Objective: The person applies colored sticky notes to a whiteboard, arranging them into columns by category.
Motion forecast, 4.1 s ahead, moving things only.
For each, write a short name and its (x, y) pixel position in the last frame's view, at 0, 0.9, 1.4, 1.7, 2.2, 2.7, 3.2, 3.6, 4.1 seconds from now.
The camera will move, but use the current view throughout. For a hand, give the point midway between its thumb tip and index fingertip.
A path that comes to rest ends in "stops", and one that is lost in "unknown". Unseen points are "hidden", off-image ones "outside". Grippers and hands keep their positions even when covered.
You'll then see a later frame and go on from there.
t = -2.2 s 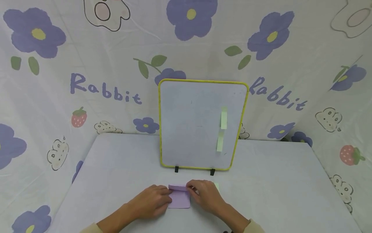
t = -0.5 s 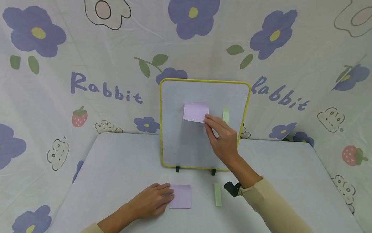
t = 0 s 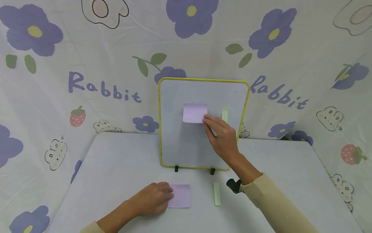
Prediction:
left hand: (175, 191) (179, 125) (187, 117) stops
right hand: (205, 122) (205, 122) (206, 122) (205, 122) (202, 122) (196, 119) (201, 118) (204, 118) (204, 120)

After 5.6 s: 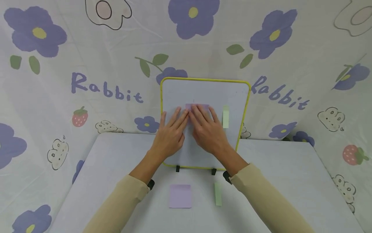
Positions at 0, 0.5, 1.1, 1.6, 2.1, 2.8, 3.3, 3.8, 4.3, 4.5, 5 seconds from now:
right hand: (196, 119) (204, 118) (203, 119) (195, 118) (195, 121) (199, 161) (194, 183) (191, 193) (191, 195) (192, 195) (190, 192)

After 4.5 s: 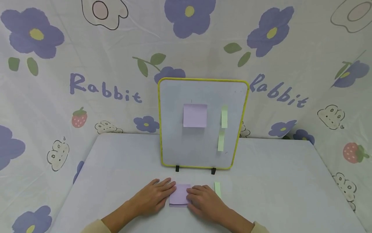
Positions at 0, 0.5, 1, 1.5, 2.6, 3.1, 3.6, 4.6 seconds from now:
purple square sticky note: (180, 195) (180, 194) (181, 190) (180, 188) (184, 160) (189, 142) (192, 138) (192, 137)
right hand: (191, 194) (190, 192) (191, 188) (192, 179) (197, 160) (200, 149) (204, 144) (203, 142)

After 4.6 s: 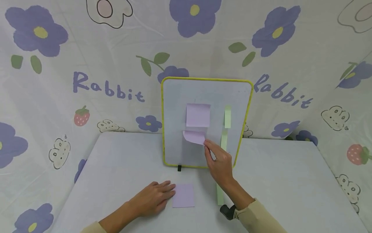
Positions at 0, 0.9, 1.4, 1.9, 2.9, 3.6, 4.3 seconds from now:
left hand: (177, 188) (181, 144) (188, 139) stops
right hand: (206, 142) (207, 143) (207, 144) (205, 146) (197, 142) (199, 143) (205, 143)

